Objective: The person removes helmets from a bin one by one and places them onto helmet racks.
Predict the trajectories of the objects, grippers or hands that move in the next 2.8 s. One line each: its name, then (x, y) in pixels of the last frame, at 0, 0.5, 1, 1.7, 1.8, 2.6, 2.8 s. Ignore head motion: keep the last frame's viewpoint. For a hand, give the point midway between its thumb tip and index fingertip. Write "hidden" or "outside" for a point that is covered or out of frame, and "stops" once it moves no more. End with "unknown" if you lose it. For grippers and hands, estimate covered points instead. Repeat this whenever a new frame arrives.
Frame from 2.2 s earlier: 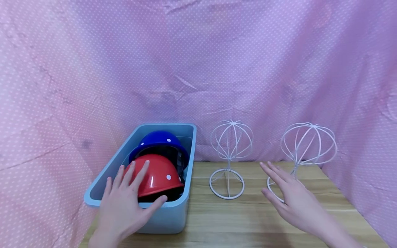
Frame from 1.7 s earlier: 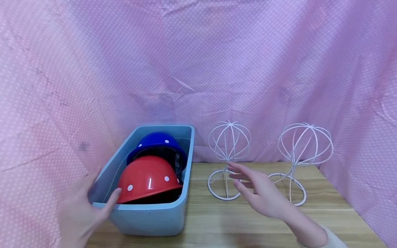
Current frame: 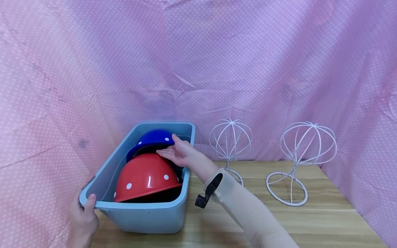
blue helmet: (153, 141) (153, 140) (154, 140) (158, 137) (159, 135) (162, 120) (164, 117)
right hand: (167, 143) (161, 140) (161, 142) (156, 143) (157, 144) (175, 136) (179, 132)

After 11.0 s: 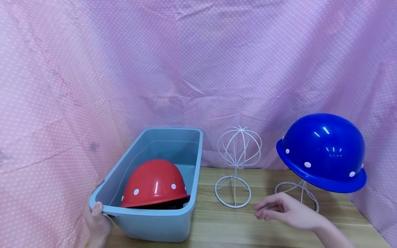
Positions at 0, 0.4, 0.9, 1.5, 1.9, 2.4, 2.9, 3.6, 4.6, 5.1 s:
red helmet: (154, 184) (154, 184) (154, 184) (154, 184) (153, 183) (154, 180) (155, 181) (155, 183) (151, 182) (159, 159)
right hand: (261, 214) (239, 202) (207, 192) (170, 204) (166, 199) (170, 176) (176, 164) (175, 155) (163, 163) (174, 160)

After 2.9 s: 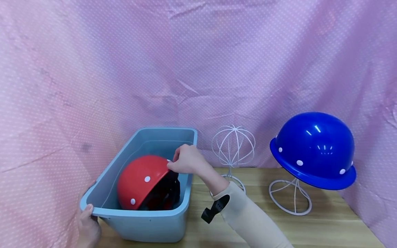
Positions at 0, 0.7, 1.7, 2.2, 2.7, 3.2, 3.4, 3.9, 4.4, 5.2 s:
red helmet: (148, 182) (149, 184) (145, 182) (152, 159) (166, 142) (170, 118) (177, 113) (197, 107) (219, 101) (238, 113)
right hand: (170, 164) (168, 155) (157, 163) (167, 161) (176, 152) (181, 140) (187, 135) (207, 129) (230, 125) (252, 134)

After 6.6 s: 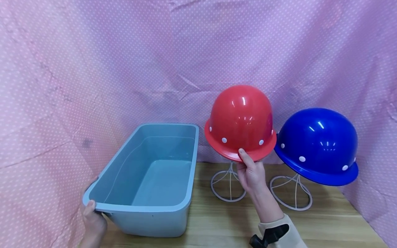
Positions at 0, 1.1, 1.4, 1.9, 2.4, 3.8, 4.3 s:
red helmet: (241, 124) (238, 134) (237, 135) (236, 137) (236, 137) (236, 135) hidden
left hand: (92, 190) (92, 187) (97, 186) (96, 186) (97, 186) (98, 178) unknown
right hand: (244, 144) (243, 153) (242, 155) (237, 159) (233, 159) (242, 158) unknown

